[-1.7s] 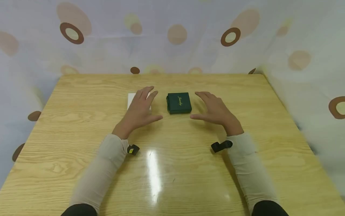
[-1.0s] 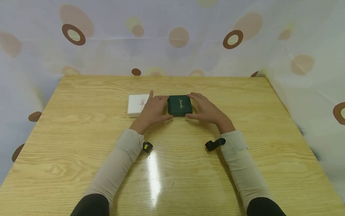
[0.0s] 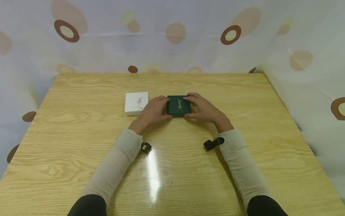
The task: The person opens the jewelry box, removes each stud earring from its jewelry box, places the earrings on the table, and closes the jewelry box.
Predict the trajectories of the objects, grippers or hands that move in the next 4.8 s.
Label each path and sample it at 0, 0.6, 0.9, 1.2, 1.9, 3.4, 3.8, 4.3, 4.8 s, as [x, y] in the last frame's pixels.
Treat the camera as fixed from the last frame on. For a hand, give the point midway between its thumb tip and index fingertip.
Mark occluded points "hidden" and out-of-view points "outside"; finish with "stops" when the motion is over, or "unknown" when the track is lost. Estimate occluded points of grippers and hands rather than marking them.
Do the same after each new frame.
dark green jewelry box lid with gold lettering: [179, 105] [179, 112] [177, 116] [176, 119] [174, 122] stops
dark jewelry box base with black cushion: [179, 115] [179, 122] [177, 127] [176, 131] [173, 135] stops
left hand: [175, 108] [174, 114] [173, 118] [171, 121] [168, 123] stops
right hand: [188, 107] [188, 113] [187, 118] [186, 122] [179, 122] stops

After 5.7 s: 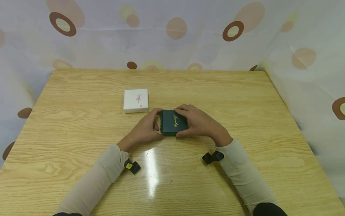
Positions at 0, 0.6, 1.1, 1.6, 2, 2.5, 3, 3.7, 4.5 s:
dark green jewelry box lid with gold lettering: [175, 121] hidden hidden [175, 120] [177, 118] [179, 117] [182, 114] [186, 111] [191, 107]
dark jewelry box base with black cushion: [172, 134] [173, 134] [173, 134] [173, 134] [174, 134] [175, 133] [175, 130] [175, 126] [175, 124]

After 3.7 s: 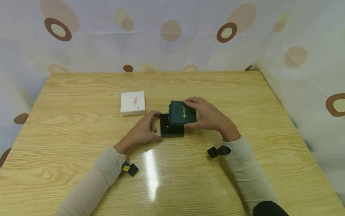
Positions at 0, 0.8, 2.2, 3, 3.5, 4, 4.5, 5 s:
dark green jewelry box lid with gold lettering: [183, 112] [188, 108] [198, 103] [201, 105] stops
right hand: [188, 113] [193, 110] [202, 105] [204, 106] stops

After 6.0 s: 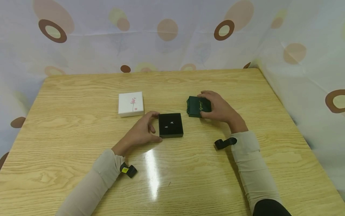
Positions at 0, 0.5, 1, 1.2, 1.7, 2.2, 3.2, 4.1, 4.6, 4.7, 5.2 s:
right hand: [202, 105] [199, 106] [192, 109] [189, 111] [182, 116] [177, 120] stops

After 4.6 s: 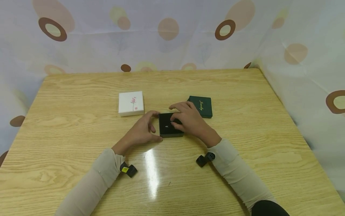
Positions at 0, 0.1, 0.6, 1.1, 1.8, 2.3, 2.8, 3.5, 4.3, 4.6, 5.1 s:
small silver stud earring: [171, 122] [171, 122] [172, 122] [173, 120] [181, 115] [190, 116] [191, 119] [191, 121] [191, 122] [191, 122] hidden
right hand: [176, 122] [176, 122] [177, 121] [177, 120] [186, 115] [194, 117] [196, 120] [197, 121] [195, 117] [191, 113] [176, 122]

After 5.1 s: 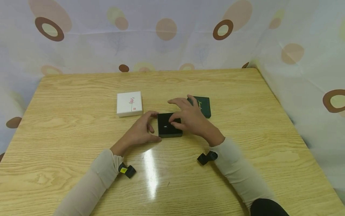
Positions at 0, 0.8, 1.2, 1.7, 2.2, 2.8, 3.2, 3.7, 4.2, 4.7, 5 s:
small silver stud earring: [165, 127] [165, 127] [165, 126] [165, 126] [165, 127] [165, 126] [165, 125] [165, 124] [170, 120] [182, 115] [187, 114]
right hand: [175, 122] [170, 126] [170, 126] [170, 127] [170, 126] [171, 126] [171, 125] [171, 124] [176, 120] [186, 114] [193, 115]

